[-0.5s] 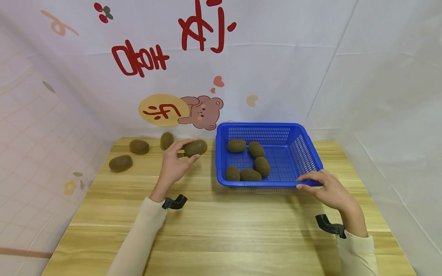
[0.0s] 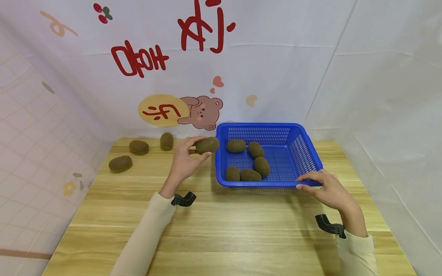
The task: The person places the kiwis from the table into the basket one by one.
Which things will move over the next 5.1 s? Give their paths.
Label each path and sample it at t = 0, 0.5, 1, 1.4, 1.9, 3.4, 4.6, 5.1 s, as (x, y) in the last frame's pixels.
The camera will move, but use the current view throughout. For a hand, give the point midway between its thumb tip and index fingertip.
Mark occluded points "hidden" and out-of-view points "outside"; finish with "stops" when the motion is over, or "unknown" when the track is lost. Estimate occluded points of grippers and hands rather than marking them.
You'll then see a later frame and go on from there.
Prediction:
brown kiwi: (207, 145) (217, 144) (226, 146) (238, 158) stops
left hand: (209, 146) (220, 145) (228, 145) (222, 143) (206, 137) (148, 139) (124, 158) (127, 159)

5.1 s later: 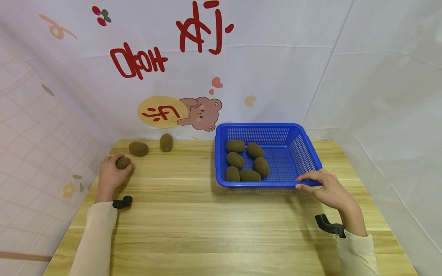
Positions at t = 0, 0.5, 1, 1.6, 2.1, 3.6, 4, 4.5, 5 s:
brown kiwi: (122, 163) (127, 160) (133, 158) (144, 153) (156, 150) (185, 142) (194, 142) (210, 142) (223, 142)
left hand: (127, 160) (132, 157) (138, 154) (150, 149) (163, 147) (194, 138) (204, 139) (219, 139) (234, 139)

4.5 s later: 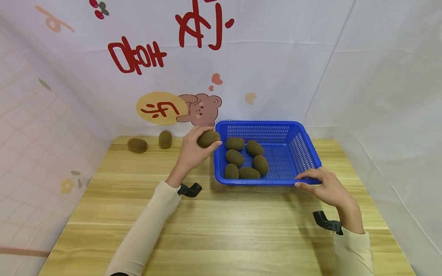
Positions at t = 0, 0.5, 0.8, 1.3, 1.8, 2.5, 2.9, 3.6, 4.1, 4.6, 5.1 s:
brown kiwi: (209, 139) (223, 139) (231, 141) (245, 142) (249, 158) stops
left hand: (218, 136) (233, 136) (242, 139) (255, 141) (258, 142) (236, 132) (219, 131) (196, 131) (183, 133) (171, 136) (168, 136)

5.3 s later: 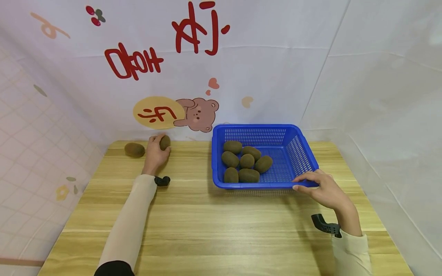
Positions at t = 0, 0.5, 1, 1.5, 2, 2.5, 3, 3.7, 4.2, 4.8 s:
brown kiwi: (164, 143) (168, 144) (174, 143) (182, 140) (193, 140) (207, 141) (226, 143) (249, 150) (265, 155) (285, 166)
left hand: (166, 140) (171, 142) (177, 140) (186, 138) (198, 137) (213, 140) (232, 142) (257, 150) (273, 156) (265, 156)

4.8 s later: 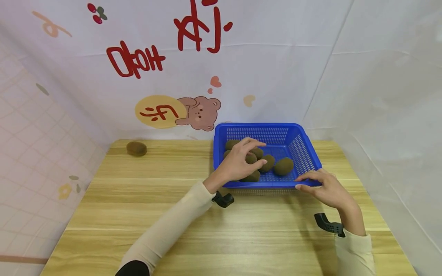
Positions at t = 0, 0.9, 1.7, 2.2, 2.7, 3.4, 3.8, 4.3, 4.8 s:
left hand: (267, 155) (231, 137) (201, 137) (181, 135) (165, 137) (147, 144) (141, 146) (141, 146) (142, 142)

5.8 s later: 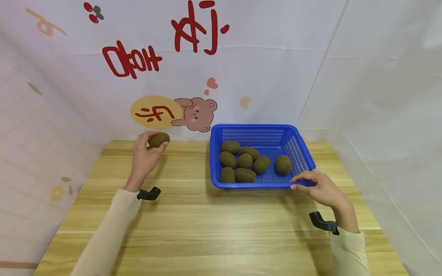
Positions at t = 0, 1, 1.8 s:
brown kiwi: (159, 140) (190, 141) (231, 143)
left hand: (162, 138) (194, 139) (236, 142)

